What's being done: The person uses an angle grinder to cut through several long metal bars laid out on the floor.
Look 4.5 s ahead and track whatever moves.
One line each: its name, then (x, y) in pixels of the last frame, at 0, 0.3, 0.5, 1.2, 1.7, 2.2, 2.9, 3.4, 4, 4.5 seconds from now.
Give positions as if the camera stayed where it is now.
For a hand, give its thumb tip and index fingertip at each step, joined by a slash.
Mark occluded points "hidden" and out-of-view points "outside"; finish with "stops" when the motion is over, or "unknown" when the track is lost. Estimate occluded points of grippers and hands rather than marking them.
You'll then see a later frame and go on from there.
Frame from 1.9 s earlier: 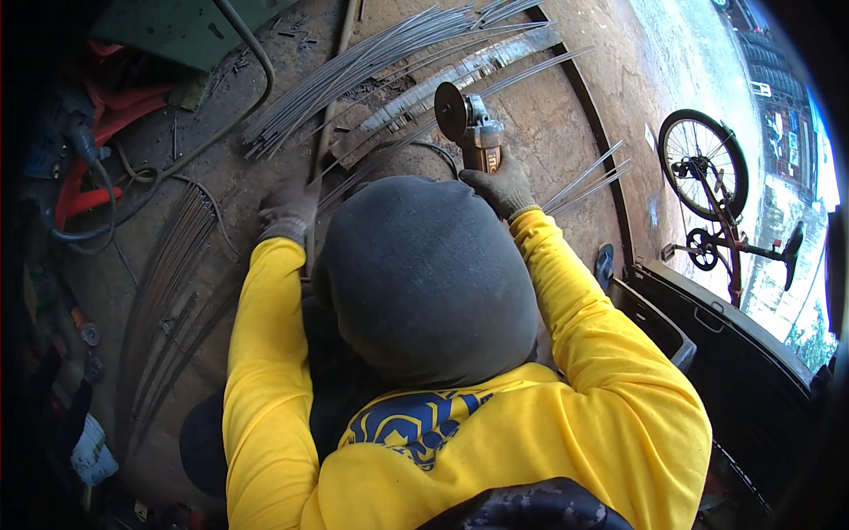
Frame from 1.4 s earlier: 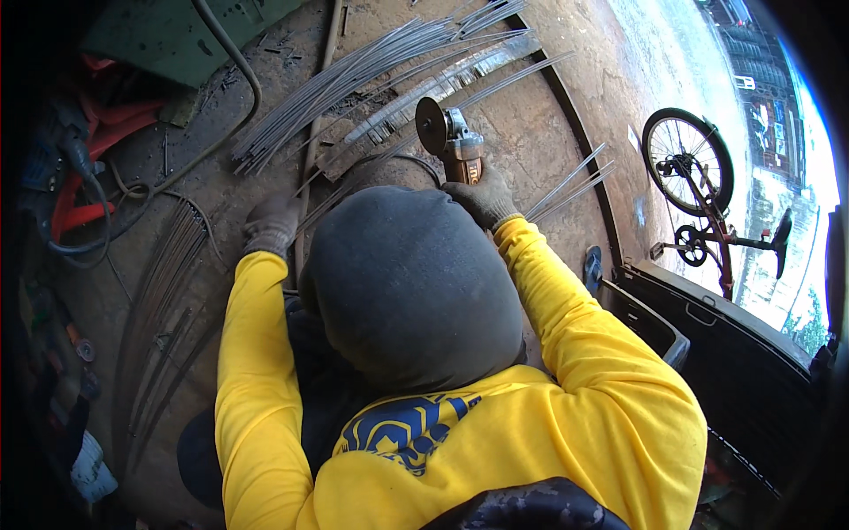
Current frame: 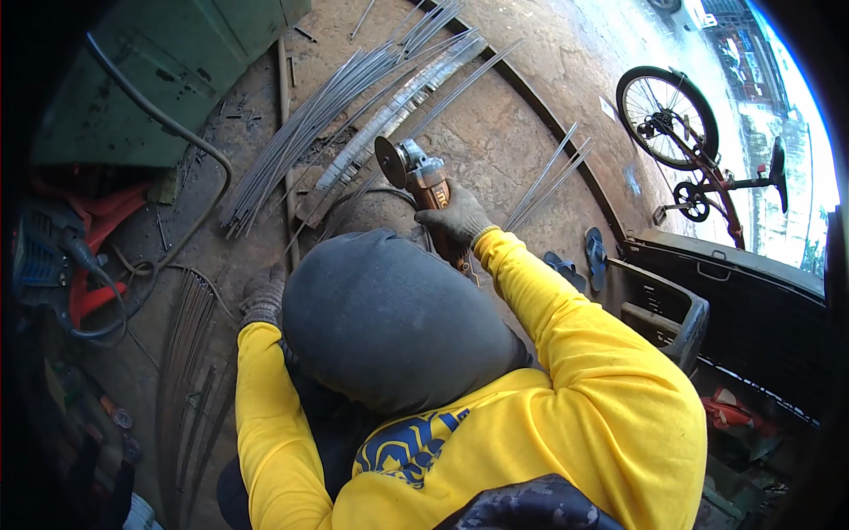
orange angle grinder: (423, 180) (426, 176) (424, 176) (422, 179) (420, 175) (406, 171) (395, 173) (392, 170) (409, 168) (403, 168)
right hand: (420, 216)/(442, 190) (421, 216)/(442, 186) (420, 216)/(439, 186) (418, 217)/(438, 191) (419, 215)/(437, 188) (410, 215)/(424, 183) (401, 213)/(413, 181) (398, 210)/(410, 177) (414, 210)/(427, 177) (408, 206)/(421, 175)

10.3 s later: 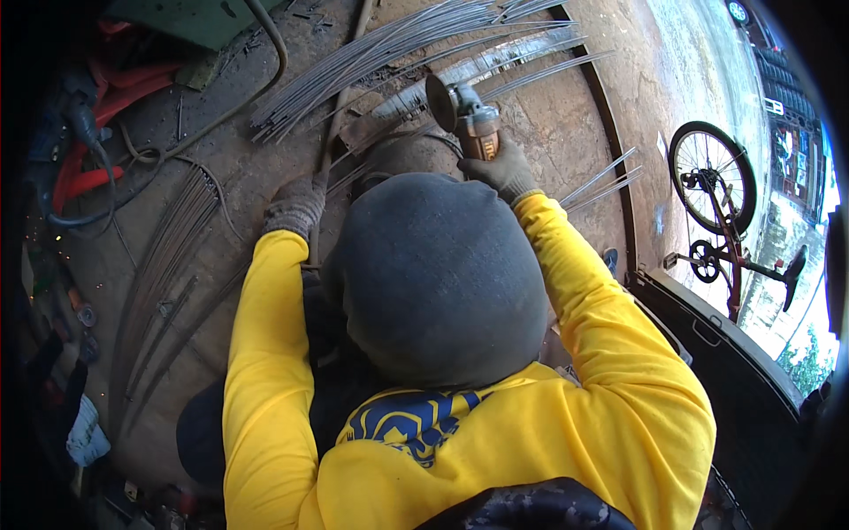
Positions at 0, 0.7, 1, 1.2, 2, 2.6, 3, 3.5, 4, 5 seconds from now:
orange angle grinder: (474, 122) (467, 129) (469, 128) (464, 126) (461, 120) (479, 120) (489, 126) (486, 130) (488, 133) (474, 140)
thin metal rod: (367, 138) (370, 134) (372, 134) (369, 135) (370, 133) (373, 132) (380, 120) (347, 142) (357, 136) (353, 142)
left hand: (322, 170)/(308, 186) (325, 163)/(308, 178) (326, 162)/(307, 179) (324, 164)/(305, 181) (324, 163)/(306, 181) (331, 163)/(315, 175) (335, 149)/(316, 161) (282, 201)/(274, 199) (314, 175)/(301, 175) (290, 195)/(279, 198)
right hand: (461, 164)/(481, 138) (458, 168)/(479, 141) (460, 167)/(481, 139) (456, 167)/(479, 134) (454, 158)/(479, 130) (464, 159)/(487, 136) (470, 167)/(494, 146) (470, 171)/(492, 149) (469, 173)/(493, 153) (457, 177)/(485, 156)

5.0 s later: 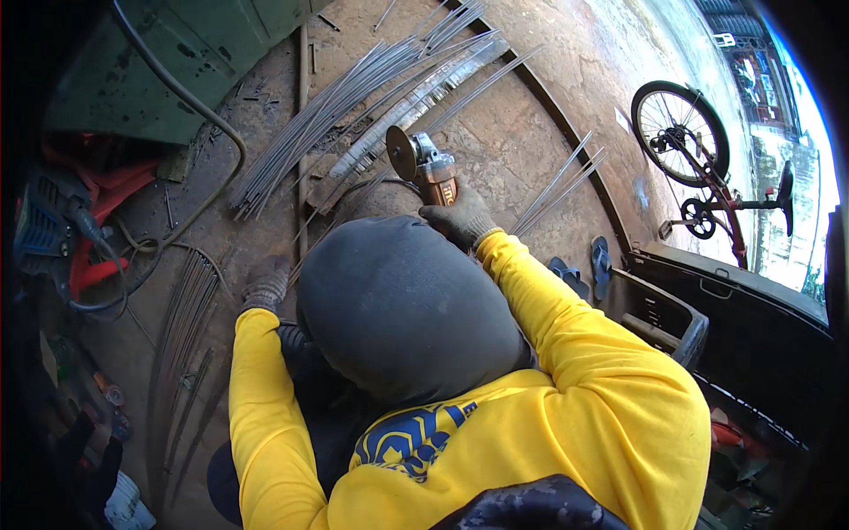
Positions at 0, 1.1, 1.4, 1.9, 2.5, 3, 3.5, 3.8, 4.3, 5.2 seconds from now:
orange angle grinder: (432, 172) (436, 174) (433, 170) (422, 161) (417, 163) (413, 164) (426, 165) stops
thin metal rod: (330, 199) hidden hidden (344, 186) stops

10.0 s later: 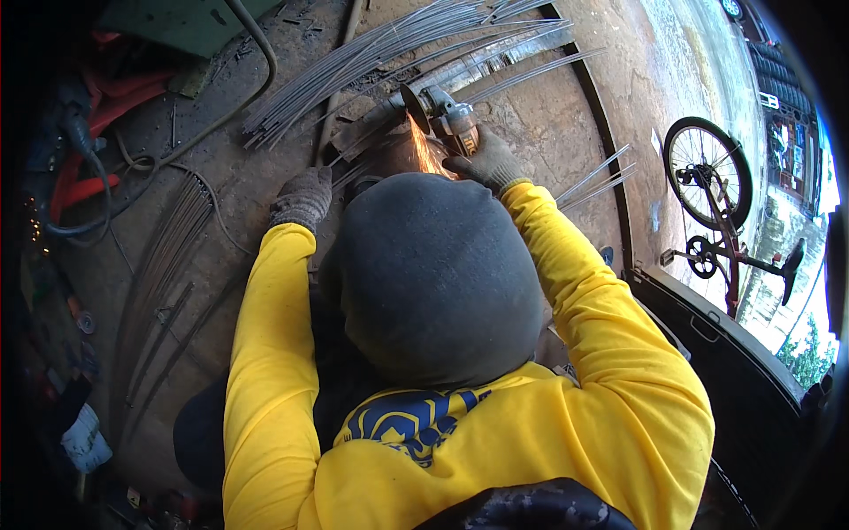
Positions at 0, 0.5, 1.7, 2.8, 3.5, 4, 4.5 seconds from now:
orange angle grinder: (452, 122) (456, 128) (453, 126) (454, 123) (456, 111) (483, 128) (486, 127)
left hand: (326, 165)/(312, 177) (326, 163)/(311, 176) (324, 162)/(312, 176) (326, 161)/(313, 176) (327, 163)/(313, 174) (321, 177)/(313, 173) (331, 166)/(323, 164)
right hand: (449, 164)/(473, 134) (454, 169)/(475, 138) (452, 166)/(474, 137) (451, 164)/(476, 134) (448, 153)/(469, 129) (466, 168)/(487, 147) (467, 167)/(488, 149)

